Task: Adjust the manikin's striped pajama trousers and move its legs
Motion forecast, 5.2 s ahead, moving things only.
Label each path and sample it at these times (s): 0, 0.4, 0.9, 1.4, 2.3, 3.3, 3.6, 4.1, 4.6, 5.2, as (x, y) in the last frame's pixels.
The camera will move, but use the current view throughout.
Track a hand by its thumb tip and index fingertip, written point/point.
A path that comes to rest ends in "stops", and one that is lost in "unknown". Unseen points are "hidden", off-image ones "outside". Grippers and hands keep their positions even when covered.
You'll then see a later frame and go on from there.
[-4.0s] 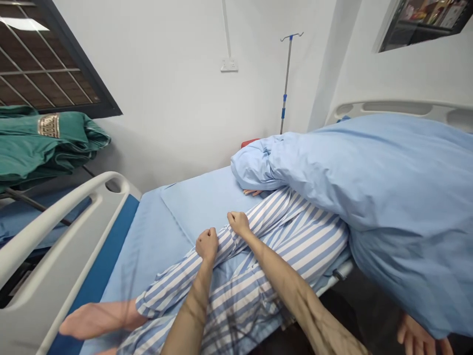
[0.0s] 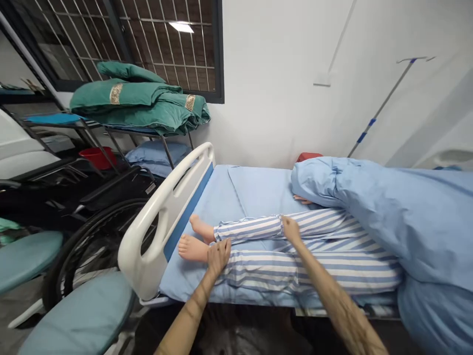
left hand: (230, 244)/(231, 248) (229, 249)/(230, 248) (234, 235)/(238, 244) (238, 241)/(238, 248) (255, 240)/(257, 251) (279, 240)/(276, 252) (297, 236)/(294, 247) (312, 245)/(308, 255) (346, 248)/(349, 259) (316, 246)/(311, 257)
right hand: (283, 215)/(286, 227) (225, 235)/(227, 249) (240, 234)/(242, 249) (250, 235)/(254, 248) (264, 236)/(268, 249) (301, 235)/(305, 249) (309, 237)/(311, 251) (338, 238)/(345, 254) (348, 241)/(348, 255) (374, 243)/(376, 258)

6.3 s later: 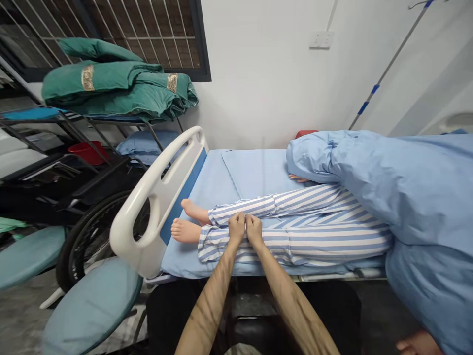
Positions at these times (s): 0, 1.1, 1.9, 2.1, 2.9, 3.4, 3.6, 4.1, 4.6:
left hand: (241, 213)/(244, 222) (276, 218)/(277, 228) (311, 223)/(310, 231) (310, 224)/(309, 232) (338, 226)/(337, 234) (266, 214)/(258, 219) (233, 219)/(227, 227) (227, 223)/(227, 229) (226, 219)/(225, 227)
right hand: (248, 214)/(249, 225) (288, 209)/(291, 221) (318, 213)/(321, 226) (333, 211)/(335, 224) (370, 207)/(369, 220) (359, 218)/(354, 225) (359, 219)/(354, 225) (262, 211)/(268, 223) (231, 217)/(233, 229)

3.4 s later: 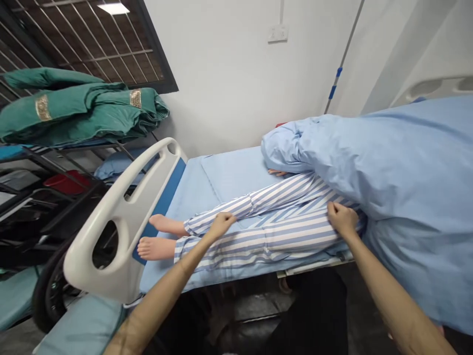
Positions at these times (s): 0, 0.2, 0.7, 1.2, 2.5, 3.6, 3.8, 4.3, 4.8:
left hand: (236, 217)/(228, 225) (205, 228)/(199, 238) (201, 233)/(203, 239) (199, 229)/(200, 238) (226, 222)/(225, 231) (232, 217)/(235, 228) (230, 217)/(233, 228) (245, 212)/(251, 226) (248, 213)/(248, 227)
right hand: (331, 205)/(329, 212) (331, 205)/(329, 212) (227, 216)/(235, 227) (205, 226)/(207, 238) (227, 218)/(235, 230) (248, 207)/(253, 220) (243, 215)/(246, 227) (266, 203)/(268, 217) (268, 210)/(274, 222)

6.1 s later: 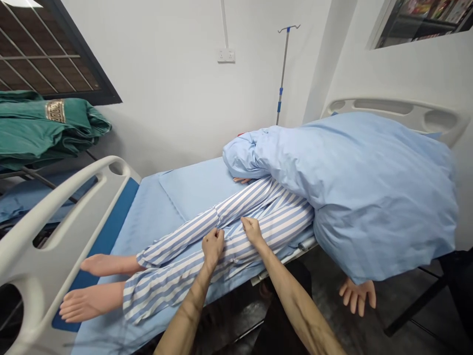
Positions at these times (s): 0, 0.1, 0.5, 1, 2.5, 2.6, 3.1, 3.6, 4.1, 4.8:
left hand: (221, 231)/(219, 240) (230, 221)/(228, 231) (246, 219)/(249, 228) (255, 208)/(256, 217) (196, 244)/(197, 255) (185, 249)/(187, 260) (154, 267)/(156, 275) (149, 257)/(155, 264) (157, 261)/(159, 270) (196, 239)/(198, 250)
right hand: (241, 219)/(247, 230) (243, 217)/(247, 229) (251, 210)/(258, 221) (266, 210)/(271, 221) (287, 203)/(291, 211) (285, 205)/(289, 212) (148, 260)/(164, 267) (157, 251)/(162, 265) (194, 232)/(205, 243) (204, 224)/(214, 236)

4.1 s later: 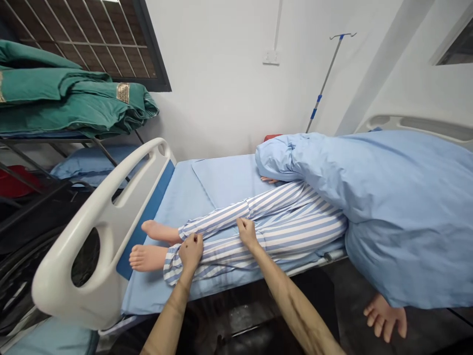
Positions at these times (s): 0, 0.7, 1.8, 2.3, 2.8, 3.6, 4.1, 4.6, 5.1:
manikin leg in striped pajama trousers: (244, 250) (244, 250) (244, 250) (244, 250) (244, 250) (244, 250) (244, 250) (234, 249) (237, 250)
left hand: (197, 236)/(198, 244) (232, 224)/(234, 234) (263, 222)/(261, 232) (289, 210)/(288, 219) (308, 223)/(307, 229) (223, 238)/(225, 243) (202, 252)/(204, 246) (177, 256)/(185, 254) (203, 255)/(203, 248)
right hand: (236, 217)/(244, 229) (247, 212)/(254, 224) (299, 197)/(306, 208) (314, 206)/(315, 217) (327, 194)/(328, 206) (323, 203)/(324, 213) (261, 238)/(259, 228) (211, 248)/(207, 252) (211, 258)/(208, 248)

